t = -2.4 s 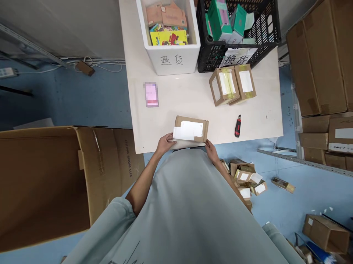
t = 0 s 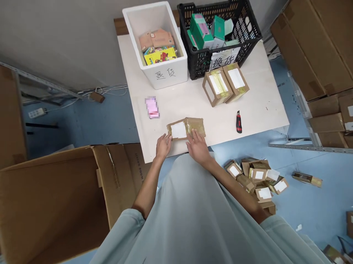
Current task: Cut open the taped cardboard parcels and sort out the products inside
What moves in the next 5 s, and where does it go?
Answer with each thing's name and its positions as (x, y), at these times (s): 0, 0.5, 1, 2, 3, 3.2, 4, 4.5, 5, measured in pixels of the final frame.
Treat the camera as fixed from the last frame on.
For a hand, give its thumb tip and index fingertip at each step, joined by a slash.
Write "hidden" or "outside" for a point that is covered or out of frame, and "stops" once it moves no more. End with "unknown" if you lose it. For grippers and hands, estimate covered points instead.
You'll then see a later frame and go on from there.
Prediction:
small taped cardboard parcel with white label: (186, 130) (198, 129) (200, 129) stops
red and black utility knife: (239, 122) (239, 122) (239, 122) (239, 122) (236, 120) (232, 121) (198, 129) (194, 129) (204, 127)
left hand: (173, 136)/(173, 134) (184, 135)/(185, 134) (194, 116)/(192, 112) (218, 93)/(215, 85) (187, 127)/(181, 123) (187, 132)/(180, 127) (187, 135)/(187, 129) stops
right hand: (187, 142)/(184, 133) (210, 133)/(207, 130) (231, 110)/(231, 107) (245, 90)/(245, 88) (234, 124)/(238, 117) (231, 123)/(233, 118) (198, 131)/(199, 129) (194, 130)/(197, 128) (207, 127)/(208, 127)

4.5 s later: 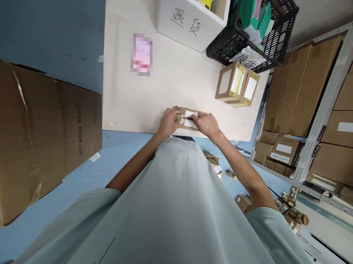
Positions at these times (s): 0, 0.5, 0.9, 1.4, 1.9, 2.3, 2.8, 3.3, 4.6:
small taped cardboard parcel with white label: (192, 120) (193, 120) (196, 121) (194, 120) (195, 119) (204, 118) (200, 118) stops
red and black utility knife: (192, 119) (202, 121) (210, 124) (221, 126) (215, 124) (227, 126) (226, 126) (223, 122) (224, 123)
left hand: (178, 120)/(182, 114) (178, 120)/(182, 113) (181, 121)/(184, 114) (180, 120)/(183, 113) (185, 121)/(183, 115) (209, 121)/(209, 116) (217, 124)/(218, 117) stops
right hand: (192, 120)/(194, 119) (205, 122)/(203, 122) (215, 125)/(211, 125) (220, 126)/(219, 126) (214, 125)/(211, 122) (225, 126)/(222, 125) (226, 130)/(222, 124) (222, 127)/(220, 121) (223, 124)/(221, 120)

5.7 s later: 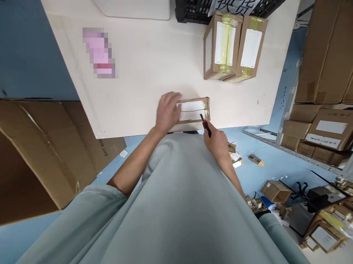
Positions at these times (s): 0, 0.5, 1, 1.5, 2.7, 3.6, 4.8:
small taped cardboard parcel with white label: (189, 111) (190, 112) (189, 112) (190, 112) (188, 111) (188, 110) (180, 107)
red and black utility knife: (206, 126) (178, 121) (175, 126) (174, 124) (214, 111) (216, 109) (212, 112)
left hand: (183, 105)/(184, 99) (174, 104)/(172, 102) (169, 105)/(172, 102) (169, 104)/(171, 102) (167, 103)/(169, 100) (204, 118)/(211, 94) (197, 117)/(194, 89)
right hand: (205, 130)/(206, 120) (177, 125)/(177, 117) (176, 132)/(178, 126) (176, 129)/(176, 126) (214, 115)/(213, 108) (215, 116)/(218, 107) (209, 116)/(209, 112)

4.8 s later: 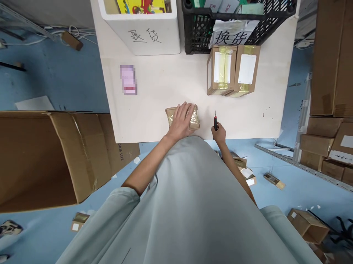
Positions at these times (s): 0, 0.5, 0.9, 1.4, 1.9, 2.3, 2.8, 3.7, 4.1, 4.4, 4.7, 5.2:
small taped cardboard parcel with white label: (183, 118) (169, 120) (177, 119) (181, 119) stops
red and black utility knife: (215, 123) (189, 121) (181, 125) (169, 130) (157, 131) (157, 135) (160, 135) (182, 121) (203, 118) (211, 120) (209, 121) (206, 117)
left hand: (198, 127)/(195, 103) (164, 135)/(148, 110) (172, 133)/(159, 111) (165, 122)/(166, 113) (165, 115)/(166, 114) (165, 117)/(167, 116) (168, 121)/(167, 115) (167, 120)/(167, 114) (166, 120)/(166, 112) (174, 118)/(172, 109) (198, 118)/(198, 108) (196, 116)/(197, 108)
right hand: (212, 126)/(213, 124) (190, 121)/(191, 121) unknown

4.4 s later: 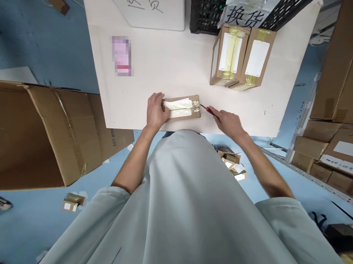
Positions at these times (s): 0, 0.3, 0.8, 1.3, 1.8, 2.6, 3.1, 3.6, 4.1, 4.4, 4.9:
small taped cardboard parcel with white label: (181, 108) (179, 109) (179, 109) (179, 110) (182, 108) (184, 113) (184, 113) (184, 109) (184, 111) (183, 115) (184, 116)
red and black utility knife: (211, 112) (205, 115) (201, 111) (201, 121) (218, 111) (220, 116) stops
left hand: (171, 106)/(169, 96) (197, 109)/(198, 98) (195, 107)/(197, 98) (194, 107)/(197, 98) (171, 106)/(169, 93) (168, 112)/(172, 100) (169, 112)/(171, 97) (167, 104)/(170, 100) (179, 123)/(180, 116) (179, 127)/(178, 125) (183, 127)/(187, 115)
right hand: (216, 117)/(211, 106) (207, 119)/(207, 107) (203, 117)/(204, 104) (204, 131)/(203, 117) (218, 117)/(222, 108) (199, 116)/(199, 105) (201, 111)/(198, 106) (203, 99)/(203, 96) (198, 125)/(196, 116) (195, 130)/(195, 126) (198, 124)/(198, 114)

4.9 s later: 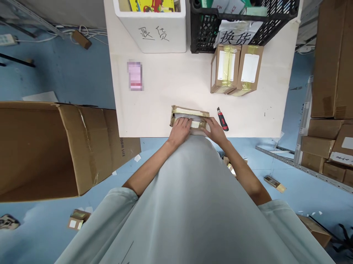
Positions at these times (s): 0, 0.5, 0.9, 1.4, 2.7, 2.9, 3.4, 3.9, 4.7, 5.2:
white plastic packing wrap: (190, 118) (190, 118) (190, 118) (190, 118) (190, 118) (184, 116) (184, 118) (185, 120) (190, 122) (199, 122)
left hand: (189, 130)/(192, 120) (201, 126)/(203, 118) (201, 127)/(201, 129) (180, 120)/(178, 108) (182, 128)/(184, 101) (182, 127)/(184, 101) (183, 127)/(184, 101) (183, 128)/(184, 103) (186, 116)/(192, 112) (192, 119)/(195, 113)
right hand: (202, 127)/(202, 118) (205, 112)/(204, 112) (207, 111)/(206, 111) (203, 118)/(205, 109) (204, 116)/(203, 110) (187, 118)/(186, 111) (185, 121)/(188, 114) (185, 126)/(187, 124) (191, 127)/(188, 127) (193, 129)/(191, 128)

